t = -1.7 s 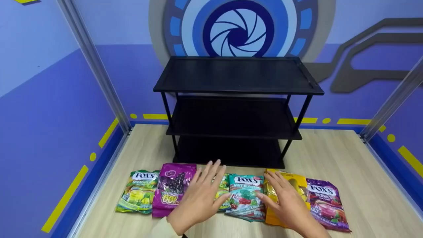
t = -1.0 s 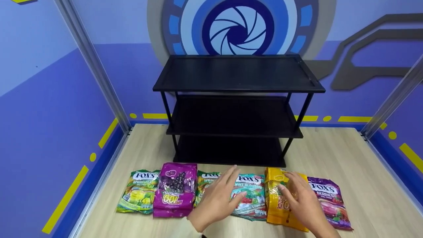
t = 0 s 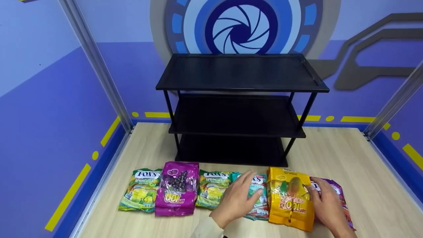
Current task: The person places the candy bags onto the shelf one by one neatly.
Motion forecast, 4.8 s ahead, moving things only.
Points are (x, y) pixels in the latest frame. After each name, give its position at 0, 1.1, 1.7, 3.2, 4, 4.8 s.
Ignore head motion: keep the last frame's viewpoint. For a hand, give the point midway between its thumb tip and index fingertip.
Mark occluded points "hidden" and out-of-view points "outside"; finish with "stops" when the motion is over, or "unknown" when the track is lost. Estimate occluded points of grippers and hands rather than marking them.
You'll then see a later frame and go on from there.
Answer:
purple Fox's Berries candy bag: (333, 200) (327, 200) (327, 200) (331, 198) (340, 190) (328, 178)
left hand: (262, 183) (269, 186) (271, 187) (271, 192) stops
right hand: (311, 183) (332, 195) (334, 196) (351, 188) (356, 179) (348, 171)

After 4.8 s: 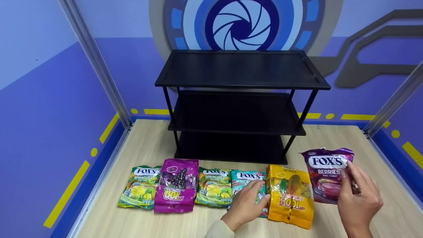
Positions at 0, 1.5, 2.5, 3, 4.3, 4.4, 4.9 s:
purple Fox's Berries candy bag: (329, 176) (275, 170) (265, 163) (257, 157) (256, 152) (256, 150) (254, 146)
left hand: (271, 190) (267, 178) (256, 173) (246, 166) (243, 167) stops
right hand: (348, 169) (295, 164) (291, 159) (275, 164) (264, 165) (264, 164) (263, 161)

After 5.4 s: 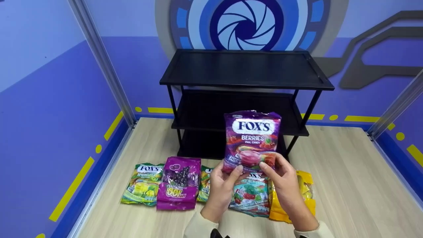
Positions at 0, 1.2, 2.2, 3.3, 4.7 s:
purple Fox's Berries candy bag: (251, 142) (218, 110) (215, 93) (214, 79) (212, 75)
left hand: (242, 163) (213, 133) (208, 113) (207, 92) (220, 108)
right hand: (266, 159) (284, 178) unknown

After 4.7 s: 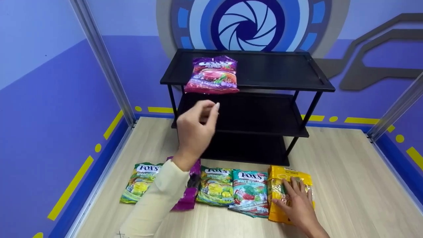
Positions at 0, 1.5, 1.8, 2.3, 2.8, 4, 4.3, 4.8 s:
left hand: (221, 108) (233, 102) (234, 100) (233, 99) (235, 124) (194, 175) (195, 178) (195, 179)

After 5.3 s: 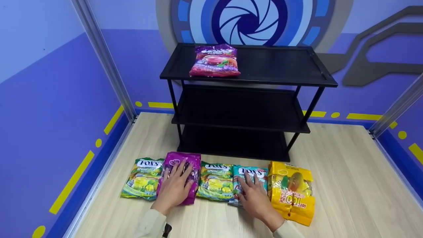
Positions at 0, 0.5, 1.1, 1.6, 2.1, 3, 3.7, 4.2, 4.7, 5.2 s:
green Fox's Spring Tea candy bag: (143, 178) (143, 178) (143, 178) (143, 178) (143, 178) (143, 177) (145, 174) (147, 169) (152, 164) (164, 163)
left hand: (195, 174) (181, 165) (161, 167) (158, 171) (159, 173) (156, 172) (152, 169) (151, 165) (155, 160) (166, 158)

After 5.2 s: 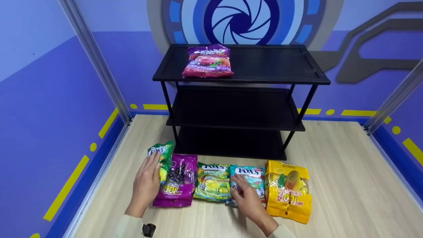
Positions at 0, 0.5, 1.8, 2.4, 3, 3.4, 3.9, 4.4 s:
green Fox's Spring Tea candy bag: (159, 165) (178, 167) (215, 175) (221, 176) (225, 177) (231, 175) (232, 173) (233, 172)
left hand: (162, 160) (180, 161) (218, 168) (226, 170) (232, 174) (224, 169) (216, 169) (218, 173)
right hand: (233, 183) (229, 182) (228, 175) (229, 173) (231, 173) (236, 171) (242, 168) (247, 167)

